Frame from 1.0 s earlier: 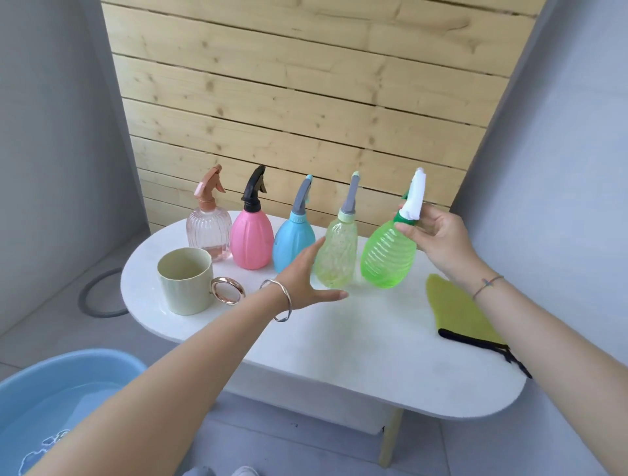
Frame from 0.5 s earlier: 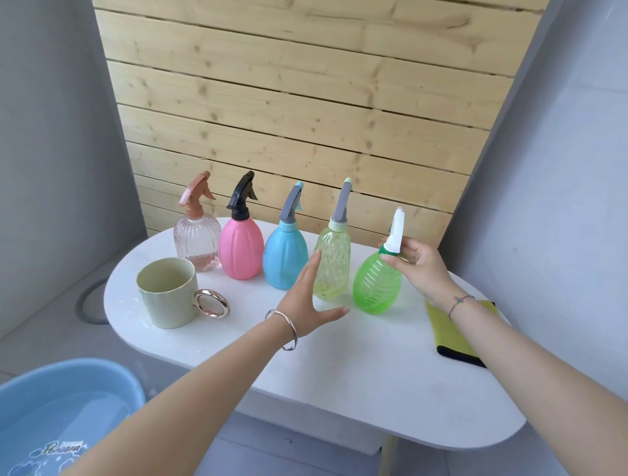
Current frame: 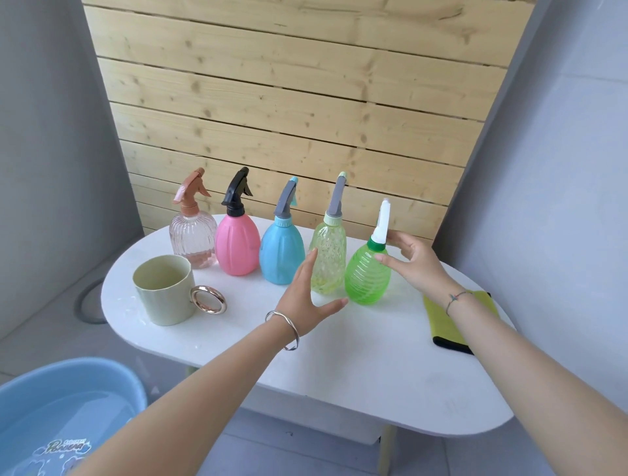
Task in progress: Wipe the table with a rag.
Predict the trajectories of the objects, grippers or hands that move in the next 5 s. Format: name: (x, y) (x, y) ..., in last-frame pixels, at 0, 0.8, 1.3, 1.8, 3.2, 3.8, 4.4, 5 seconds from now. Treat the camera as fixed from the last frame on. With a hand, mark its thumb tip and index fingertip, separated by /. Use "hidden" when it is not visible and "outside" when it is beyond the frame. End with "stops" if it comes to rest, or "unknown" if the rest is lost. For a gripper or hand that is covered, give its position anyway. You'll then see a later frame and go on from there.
yellow-green rag with black trim: (455, 322) (458, 381) (447, 384) (317, 343) (209, 323) (121, 300) (121, 288) (206, 326)
pale green mug with metallic ring handle: (165, 290) (165, 290) (165, 290) (165, 290) (49, 293) outside outside (98, 267)
left hand: (345, 300)/(314, 247) (426, 369)/(424, 336) (421, 377)/(421, 341) (296, 339)/(300, 307) (77, 297)/(92, 306) (8, 316)/(22, 325) (7, 294)/(18, 303) (118, 272)/(130, 281)
right hand: (375, 257)/(375, 237) (444, 390)/(440, 354) (433, 373)/(442, 344) (305, 337)/(316, 307) (185, 320)/(206, 288) (103, 296)/(122, 270) (109, 285)/(120, 262) (194, 325)/(207, 294)

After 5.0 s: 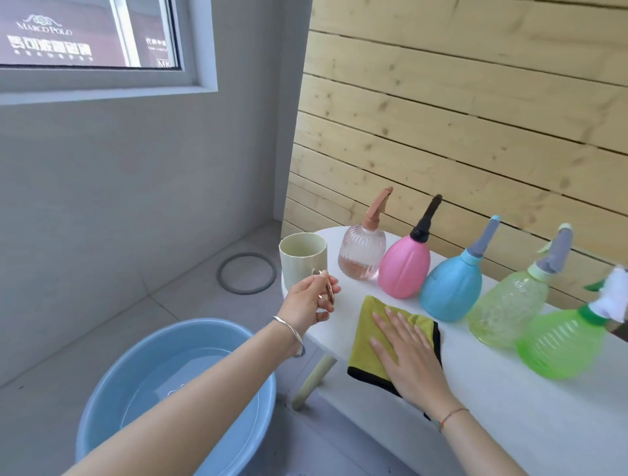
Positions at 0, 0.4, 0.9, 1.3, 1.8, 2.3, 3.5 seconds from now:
yellow-green rag with black trim: (394, 347) (416, 355) (414, 351) (419, 337) (520, 412) (523, 442) outside
pale green mug with metallic ring handle: (303, 260) (323, 272) stops
left hand: (325, 272)/(337, 283) (354, 286)/(365, 296) (363, 303)/(358, 308) (408, 335)/(407, 327) (488, 390)/(491, 362) (494, 430)/(498, 391) outside
right hand: (376, 340)/(373, 309) (401, 347)/(395, 315) (396, 337)/(399, 312) (401, 322)/(406, 301) (509, 408)/(498, 368) (517, 442)/(509, 396) outside

